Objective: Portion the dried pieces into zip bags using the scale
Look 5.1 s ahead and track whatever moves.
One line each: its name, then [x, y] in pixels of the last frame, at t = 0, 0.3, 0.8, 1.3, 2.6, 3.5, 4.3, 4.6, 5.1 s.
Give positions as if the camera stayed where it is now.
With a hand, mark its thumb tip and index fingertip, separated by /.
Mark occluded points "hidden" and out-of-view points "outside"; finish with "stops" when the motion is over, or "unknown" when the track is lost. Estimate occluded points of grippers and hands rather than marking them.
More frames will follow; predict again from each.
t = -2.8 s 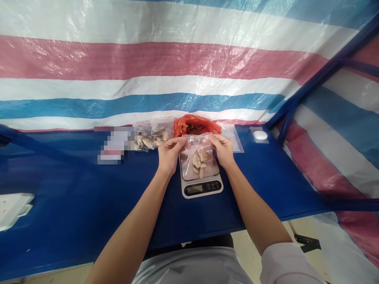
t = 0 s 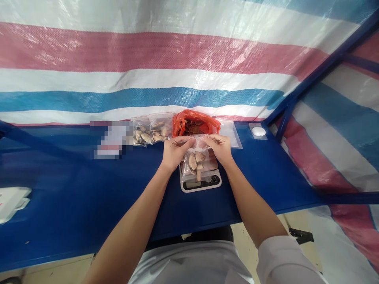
clear zip bag of pale dried slices: [196, 159] [196, 159] [196, 159] [197, 158] [201, 159] [195, 162] [187, 152] [174, 141] [144, 120]
left hand: [196, 140]/[194, 140] [197, 140]/[194, 141] [195, 140]/[194, 140] [194, 139]/[192, 140] [196, 141]/[195, 141] [195, 142]/[194, 143] [179, 131]/[181, 138] [162, 118]/[165, 127] [132, 121]/[132, 109]
right hand: [202, 137]/[202, 144] [200, 138]/[199, 142] [201, 138]/[201, 144] [201, 137]/[201, 140] [199, 140]/[200, 142] [201, 141]/[202, 146] [196, 143]/[193, 141] [179, 137]/[178, 136] [147, 114]/[146, 114]

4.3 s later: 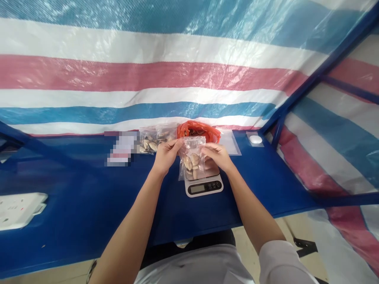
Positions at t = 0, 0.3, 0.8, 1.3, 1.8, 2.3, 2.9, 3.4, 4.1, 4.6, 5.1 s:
clear zip bag of pale dried slices: [192, 159] [180, 148] [153, 129] [154, 135] [156, 138] stops
left hand: [186, 140]/[187, 146] [172, 129]/[173, 136] [145, 131]/[145, 121] [153, 143]/[154, 133] [151, 142]/[153, 133] [160, 148]/[162, 139] [179, 165]/[178, 155] stops
right hand: [201, 150]/[198, 148] [185, 144]/[184, 144] [157, 125]/[156, 125] [161, 133]/[158, 128] [158, 150]/[155, 141] [181, 148]/[176, 142] [222, 156]/[219, 149] [223, 158]/[219, 151] [222, 156]/[219, 149] [220, 153]/[217, 150] [223, 151]/[220, 150]

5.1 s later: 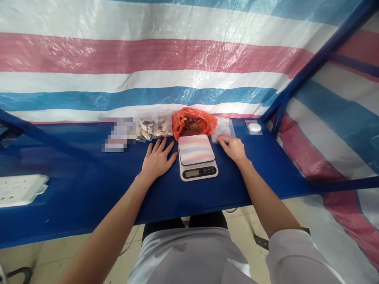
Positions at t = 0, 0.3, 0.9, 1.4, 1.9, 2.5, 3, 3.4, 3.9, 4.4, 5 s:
clear zip bag: [224, 131] [223, 131] [223, 132] [218, 132] [200, 135] [173, 136] [179, 135] [167, 140] [177, 141] [177, 144] [183, 144]
left hand: [175, 153]/[173, 142] [175, 154]/[173, 142] [177, 151]/[178, 143] [202, 133]/[202, 127] [193, 130]/[191, 124] [170, 129]/[171, 119] [172, 129]/[168, 122] [172, 131]/[171, 126] [181, 131]/[180, 130] [182, 127]/[180, 136] [185, 135]/[183, 142]
right hand: [219, 139]/[216, 139] [219, 140]/[216, 139] [224, 128]/[222, 127] [223, 121]/[220, 121] [213, 118]/[212, 120] [184, 120]/[182, 120] [184, 122]/[185, 122] [179, 121]/[180, 121] [186, 127]/[185, 126] [184, 136]/[181, 137] [186, 137]/[185, 139]

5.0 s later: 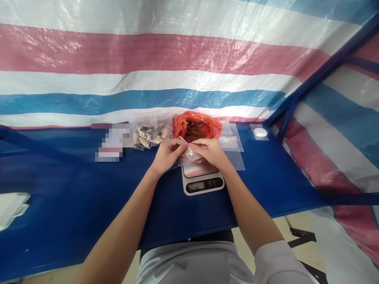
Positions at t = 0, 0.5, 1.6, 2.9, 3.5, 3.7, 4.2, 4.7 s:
left hand: [189, 144]/[186, 151] [190, 145]/[187, 151] [189, 146]/[186, 150] [188, 148]/[185, 152] [185, 144]/[183, 146] [187, 145]/[186, 147] [180, 147]/[178, 148] [196, 163]/[189, 132]
right hand: [190, 146]/[188, 147] [190, 146]/[189, 148] [188, 149]/[187, 148] [191, 146]/[195, 147] [194, 146]/[195, 148] [192, 147]/[192, 149] [196, 144]/[196, 145] [192, 146]/[193, 147]

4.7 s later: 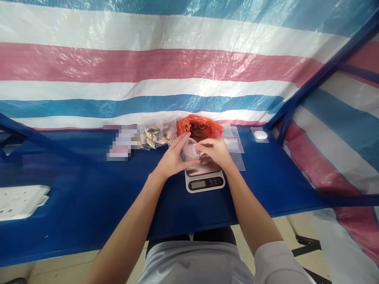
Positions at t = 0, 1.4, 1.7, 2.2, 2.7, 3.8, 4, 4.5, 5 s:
clear zip bag: [190, 152] [186, 153] [187, 148] [186, 147] [182, 143] [181, 145] [181, 145] [180, 148] [180, 152]
brown dried pieces: hidden hidden hidden hidden hidden [199, 136] [198, 134] [189, 137] [187, 139]
left hand: [198, 162]/[192, 134] [196, 154]/[191, 136] [195, 153]/[188, 134] [196, 149]/[191, 133] [190, 141]/[186, 129] [188, 143]/[184, 131] [188, 143]/[184, 132] [191, 147]/[187, 134] [190, 147]/[187, 135]
right hand: [195, 146]/[195, 147] [189, 147]/[187, 152] [193, 140]/[192, 141] [190, 143]/[188, 140] [200, 130]/[197, 129] [198, 134]/[194, 135] [198, 134]/[193, 135] [189, 134]/[184, 138] [187, 138]/[182, 144]

